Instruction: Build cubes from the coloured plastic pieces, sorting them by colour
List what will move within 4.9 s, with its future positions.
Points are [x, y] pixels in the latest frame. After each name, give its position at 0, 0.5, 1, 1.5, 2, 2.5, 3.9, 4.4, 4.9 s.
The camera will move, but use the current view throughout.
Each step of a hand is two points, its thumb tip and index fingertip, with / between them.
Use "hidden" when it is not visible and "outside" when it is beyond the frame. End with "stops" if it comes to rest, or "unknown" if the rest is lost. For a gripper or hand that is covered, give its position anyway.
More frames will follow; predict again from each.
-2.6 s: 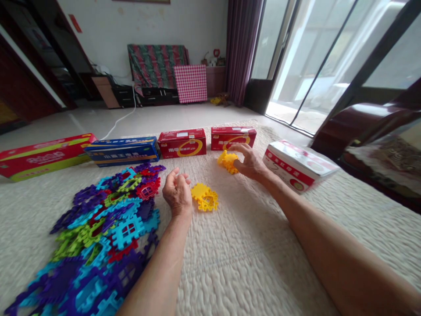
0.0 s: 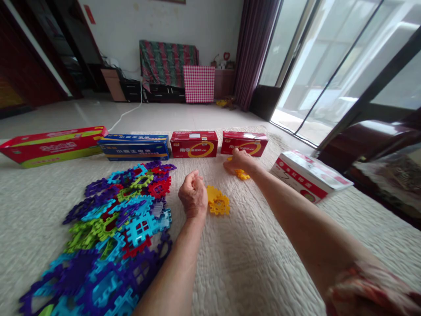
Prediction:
stack of yellow plastic pieces: [230, 162] [233, 161] [236, 159] [235, 161] [245, 157] [236, 195] [240, 197] [239, 194] [239, 193]
left hand: [197, 179]/[198, 172] [197, 179]/[201, 172] [198, 179]/[201, 172] [199, 179]/[203, 173] [199, 180]/[203, 173] [199, 180]/[203, 173] [203, 180]/[205, 175] stops
right hand: [225, 164]/[232, 155] [225, 162]/[227, 159] [235, 163]/[236, 156] [238, 166]/[238, 160] [246, 158]/[245, 154] [239, 204]/[239, 195] [250, 212]/[247, 194] [245, 204]/[244, 190] [241, 203]/[244, 183]

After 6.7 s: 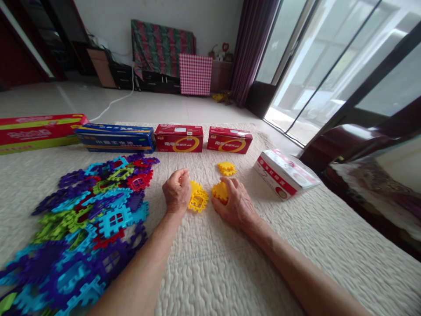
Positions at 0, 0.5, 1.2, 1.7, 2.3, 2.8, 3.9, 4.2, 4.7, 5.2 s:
stack of yellow plastic pieces: [220, 191] [223, 192] [234, 179] [237, 181] [237, 181] [237, 181] [232, 180] [233, 179] [229, 164] [233, 165]
small stack of yellow plastic pieces: [226, 168] [226, 168] [226, 168] [224, 168] [224, 167] [230, 158] [232, 176] [232, 175] [229, 161] [234, 161]
left hand: [185, 175]/[189, 171] [185, 175]/[189, 171] [185, 175]/[189, 171] [184, 176]/[189, 171] [185, 176]/[190, 171] [184, 177]/[190, 171] [186, 176]/[189, 172] [186, 176]/[189, 172] [177, 176]/[181, 169] [171, 174]/[172, 165]
right hand: [217, 198]/[220, 180] [222, 201]/[222, 185] [231, 186]/[236, 172] [222, 165]/[225, 158] [220, 170]/[228, 159] [226, 165]/[232, 150] [228, 184]/[233, 166] [230, 183]/[235, 167] [225, 169]/[235, 153] [188, 196]/[190, 185]

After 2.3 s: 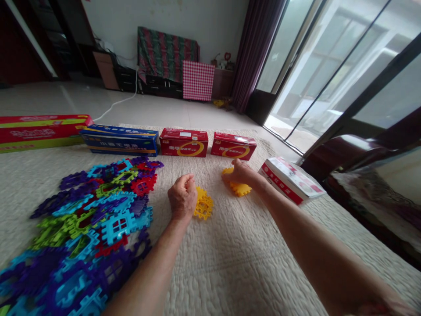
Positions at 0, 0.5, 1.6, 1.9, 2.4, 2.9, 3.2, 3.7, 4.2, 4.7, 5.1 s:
stack of yellow plastic pieces: [241, 189] [241, 189] [237, 186] [237, 185] [234, 171] [239, 171] stops
small stack of yellow plastic pieces: [228, 173] [235, 164] [236, 182] [236, 182] [234, 167] [239, 168] stops
solid yellow plastic piece: [200, 193] [200, 193] [200, 193] [200, 193] [200, 193] [195, 192] [211, 182] [216, 189] stops
yellow plastic frame piece: [203, 206] [203, 206] [203, 206] [203, 206] [203, 206] [203, 206] [203, 206] [203, 206] [204, 199] [217, 209] [218, 187]
left hand: [190, 182]/[194, 177] [189, 182]/[194, 176] [191, 181]/[194, 177] [191, 181]/[194, 177] [182, 181]/[186, 174] [176, 179]/[176, 170] [178, 180]/[178, 171] [180, 180]/[180, 171] stops
right hand: [224, 176]/[232, 165] [231, 171]/[237, 156] [233, 190]/[238, 172] [234, 190]/[239, 173] [230, 175]/[239, 160] [192, 202]/[194, 191] [214, 188]/[213, 177] [218, 196]/[211, 188] [212, 199]/[212, 205] [219, 220]/[212, 199] [220, 197]/[216, 183]

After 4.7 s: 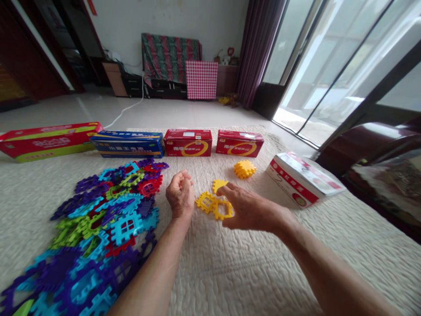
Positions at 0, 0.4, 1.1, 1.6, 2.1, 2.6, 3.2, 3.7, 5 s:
solid yellow plastic piece: [220, 186] [220, 186] [221, 185] [247, 162] [246, 164] hidden hidden hidden hidden
yellow plastic frame piece: [222, 209] [223, 187] [222, 184] [248, 161] [246, 162] [246, 163] [246, 163] hidden hidden
yellow plastic window piece: [207, 203] [207, 203] [207, 203] [207, 203] [207, 203] [202, 198] [224, 193] [236, 166] [245, 162]
left hand: [187, 180]/[187, 172] [187, 180]/[188, 172] [188, 180]/[188, 172] [188, 180]/[189, 172] [189, 180]/[189, 172] [187, 180]/[188, 172] [187, 180]/[188, 172] [188, 180]/[189, 172] [191, 193]/[199, 185]
right hand: [226, 221]/[218, 199] [226, 197]/[221, 183] [224, 193]/[221, 187] [249, 171]/[242, 157] [250, 172]/[238, 157] [209, 205]/[205, 204] [232, 200]/[218, 189] [244, 174]/[229, 161] [217, 196]/[209, 195]

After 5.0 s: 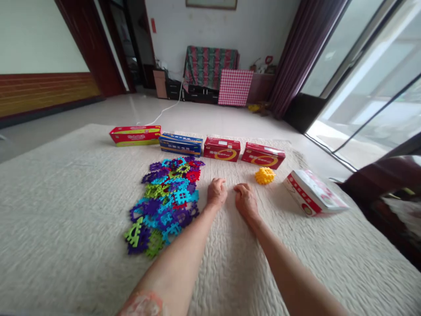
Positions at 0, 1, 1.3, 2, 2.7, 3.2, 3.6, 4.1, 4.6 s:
green plastic frame piece: hidden hidden hidden hidden hidden [204, 184] [213, 187] [224, 183] [224, 184]
left hand: [221, 185]/[227, 181] [218, 190]/[225, 188] [224, 198]/[230, 196] [194, 179]/[196, 174] [204, 186]/[200, 176] [198, 182]/[202, 179] [206, 182]/[212, 179] [188, 175]/[188, 170] [190, 172]/[189, 172]
right hand: [240, 192]/[233, 190] [241, 190]/[237, 188] [240, 189]/[236, 189] [220, 195]/[217, 190] [220, 194]/[218, 190] [221, 194]/[219, 185] [217, 196]/[216, 182] [225, 189]/[227, 179] [228, 190]/[224, 184]

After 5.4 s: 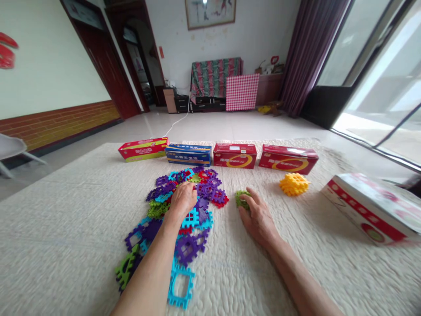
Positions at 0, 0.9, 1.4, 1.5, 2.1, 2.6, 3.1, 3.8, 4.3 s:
green plastic piece: hidden [196, 179] [196, 179] [198, 180] [195, 181] [217, 183] [244, 201] [239, 191] [241, 193]
green plastic piece: hidden hidden hidden hidden hidden [200, 185] [197, 183] [204, 177] [231, 187]
left hand: [194, 189]/[196, 186] [192, 182]/[191, 179] [190, 183]/[190, 182] [190, 182]/[194, 182] [185, 180]/[188, 182] [215, 179]/[219, 180] [198, 180]/[199, 181] [198, 174]/[200, 175] [222, 178]/[221, 180]
right hand: [242, 207]/[239, 198] [243, 206]/[241, 196] [244, 207]/[242, 197] [244, 207]/[241, 198] [245, 209]/[241, 198] [251, 203]/[248, 191] [241, 208]/[239, 196] [239, 197]/[238, 186] [244, 195]/[248, 184]

